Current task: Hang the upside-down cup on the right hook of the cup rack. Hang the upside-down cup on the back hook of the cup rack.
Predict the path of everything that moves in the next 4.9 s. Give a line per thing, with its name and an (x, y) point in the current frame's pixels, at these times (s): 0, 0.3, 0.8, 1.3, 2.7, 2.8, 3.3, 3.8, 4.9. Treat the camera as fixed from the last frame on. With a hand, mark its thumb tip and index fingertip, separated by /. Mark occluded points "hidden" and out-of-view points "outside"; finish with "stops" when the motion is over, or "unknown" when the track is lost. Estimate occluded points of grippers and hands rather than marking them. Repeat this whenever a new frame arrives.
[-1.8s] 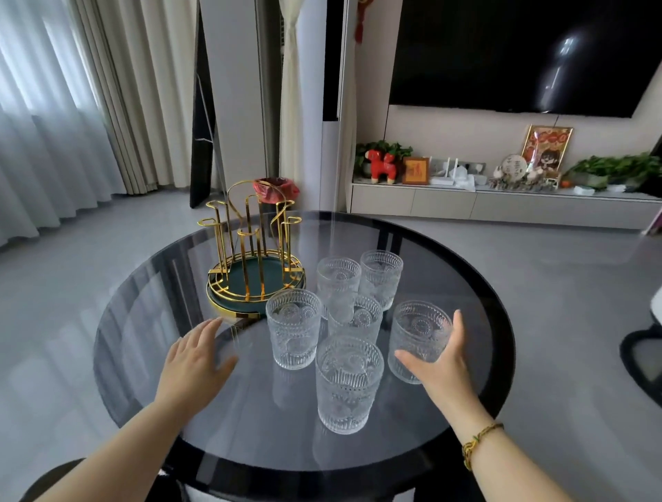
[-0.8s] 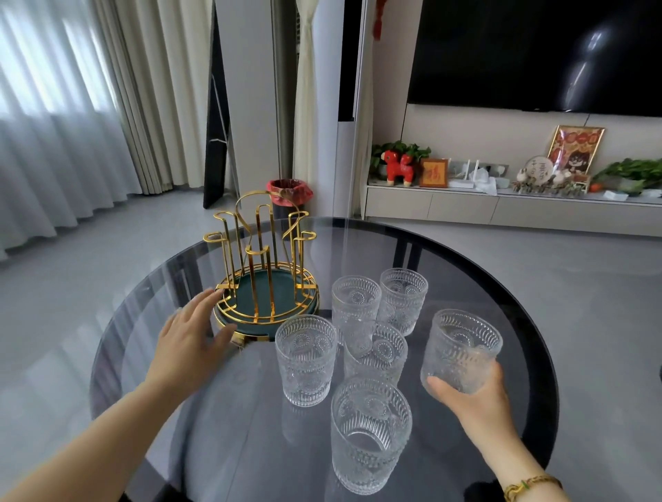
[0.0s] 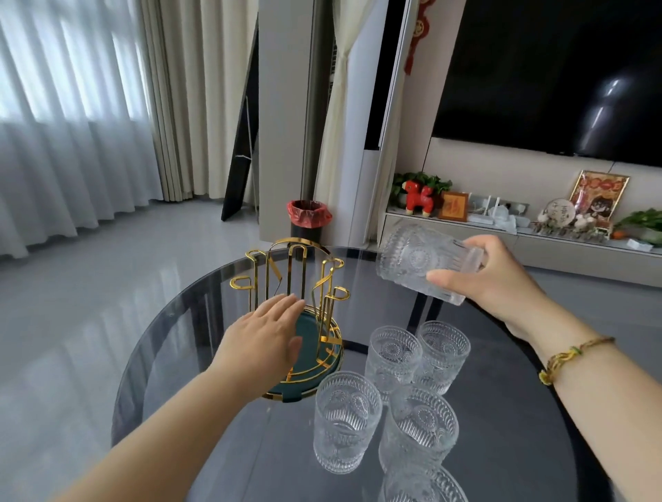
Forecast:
clear embossed glass cup: (426, 262) (378, 282) (335, 304) (327, 326) stops
clear embossed glass cup: (422, 486) (422, 486) (422, 486) (422, 486) (422, 486) (422, 486) (412, 501) outside (395, 247)
left hand: (306, 324)/(307, 284) (304, 336)/(295, 286) (306, 313)/(299, 283) (309, 315)/(299, 283) (285, 483)/(279, 427) (291, 489)/(282, 432) (295, 492)/(287, 442) (288, 492)/(284, 444) (294, 328)/(285, 308)
right hand: (423, 271)/(456, 241) (373, 293)/(402, 248) (324, 304)/(342, 253) (307, 322)/(328, 270) (438, 501)/(467, 455) outside/(462, 486) outside/(445, 489) outside (388, 253)/(417, 228)

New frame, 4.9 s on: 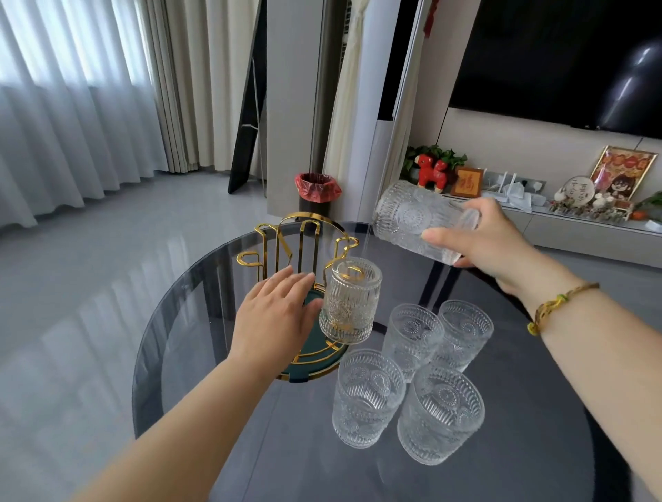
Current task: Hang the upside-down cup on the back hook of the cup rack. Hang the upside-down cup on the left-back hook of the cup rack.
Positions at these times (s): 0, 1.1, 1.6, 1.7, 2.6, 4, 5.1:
clear embossed glass cup: (424, 223) (341, 243) (344, 251) (344, 251) (342, 257) stops
clear embossed glass cup: (439, 415) (439, 415) (439, 415) (439, 415) (439, 415) (473, 394) (309, 207)
left hand: (316, 305)/(307, 284) (318, 276)/(314, 289) (319, 277)/(316, 293) (318, 277)/(315, 293) (312, 312)/(308, 286) (296, 320)/(298, 300) (300, 298)/(301, 302)
right hand: (419, 229)/(450, 202) (320, 238)/(339, 218) (315, 251)/(336, 230) (316, 250)/(336, 230) (375, 249)/(383, 218) (439, 430)/(488, 384) (299, 202)/(312, 165)

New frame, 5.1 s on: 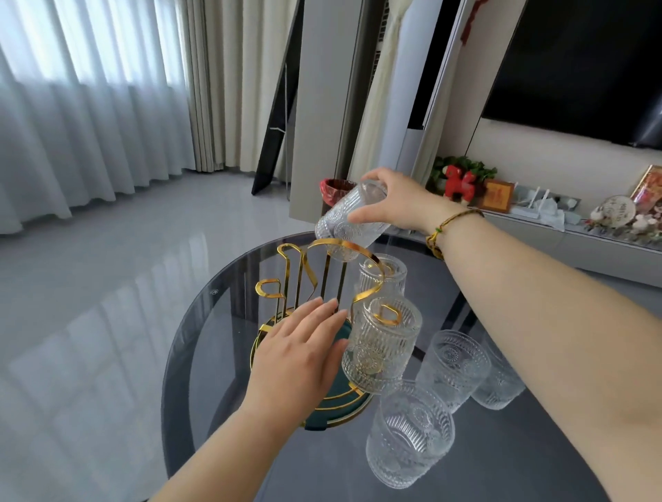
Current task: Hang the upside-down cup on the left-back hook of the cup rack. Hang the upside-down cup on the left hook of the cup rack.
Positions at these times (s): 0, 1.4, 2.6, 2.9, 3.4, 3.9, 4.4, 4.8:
clear embossed glass cup: (352, 220) (338, 272) stops
clear embossed glass cup: (408, 434) (408, 434) (411, 429) (461, 467) (461, 280) (303, 195) (276, 250) (282, 274)
left hand: (348, 322)/(342, 321) (354, 330)/(343, 321) (296, 417)/(292, 371) (294, 417)/(291, 371) (281, 402)/(276, 359) (273, 392)/(268, 352) (271, 386)/(262, 347) (279, 389)/(264, 346)
right hand: (344, 215)/(356, 176) (418, 268)/(431, 240) (379, 477)/(417, 421) outside/(461, 448) (443, 332)/(480, 235) (284, 200)/(305, 144) (259, 256)/(269, 206) (272, 275)/(272, 234)

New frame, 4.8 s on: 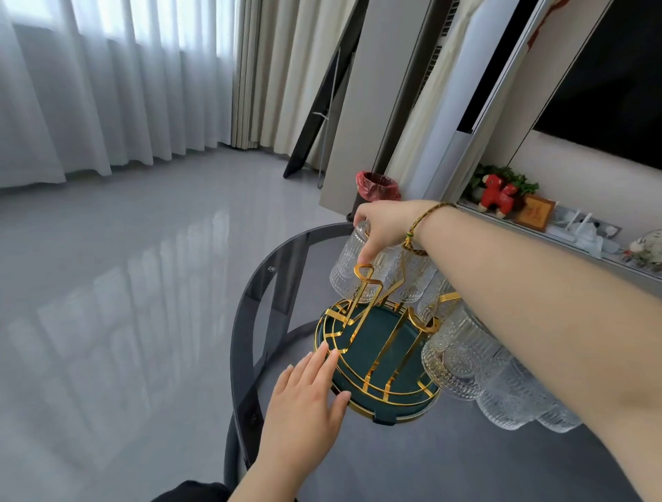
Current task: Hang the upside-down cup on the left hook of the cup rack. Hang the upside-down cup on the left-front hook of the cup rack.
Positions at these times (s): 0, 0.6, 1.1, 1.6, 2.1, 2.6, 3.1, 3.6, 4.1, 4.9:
clear embossed glass cup: (359, 263) (378, 261) stops
clear embossed glass cup: (516, 396) (516, 396) (516, 396) (516, 396) (517, 381) (586, 399) (580, 294) (419, 259) (369, 283) (359, 297)
left hand: (350, 380)/(336, 333) (352, 383)/(342, 337) (369, 426)/(369, 404) (459, 474)/(453, 438) (454, 471)/(451, 440) (455, 477)/(453, 451) (355, 409)/(344, 358) (363, 416)/(360, 363) stops
right hand: (355, 262)/(352, 221) (371, 231)/(377, 207) (564, 285)/(562, 272) (513, 435)/(544, 408) (484, 390)/(539, 388) (555, 421)/(602, 380) (563, 349)/(612, 270) (415, 280)/(422, 208) (363, 301)/(357, 230) (350, 302)/(348, 231)

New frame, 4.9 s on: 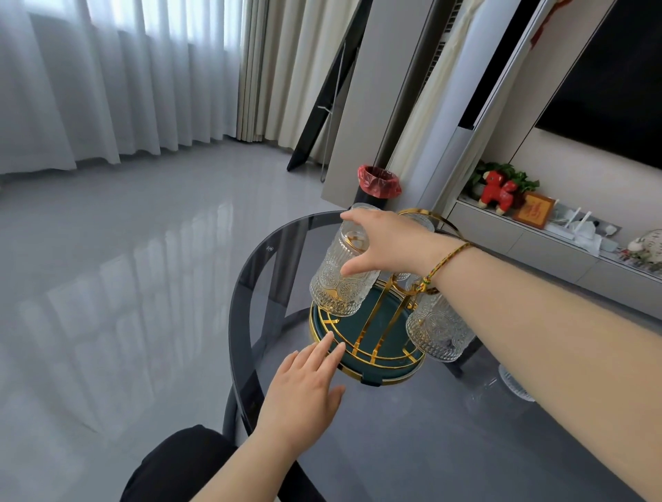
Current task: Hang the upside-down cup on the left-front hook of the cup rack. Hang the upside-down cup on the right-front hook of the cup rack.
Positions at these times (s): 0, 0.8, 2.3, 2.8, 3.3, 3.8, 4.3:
clear embossed glass cup: (516, 383) (516, 383) (580, 381) (513, 335) (425, 273) (394, 307) (391, 309)
left hand: (348, 375)/(346, 329) (415, 411)/(415, 382) (400, 414)/(404, 397) (347, 370)/(342, 326) (339, 363)/(335, 323) (341, 364)/(335, 321) (344, 366)/(337, 321)
right hand: (336, 269)/(338, 208) (557, 361)/(566, 344) (566, 418)/(589, 372) (521, 355)/(549, 296) (414, 265)/(413, 196) (377, 303)/(382, 244) (382, 300)/(388, 242)

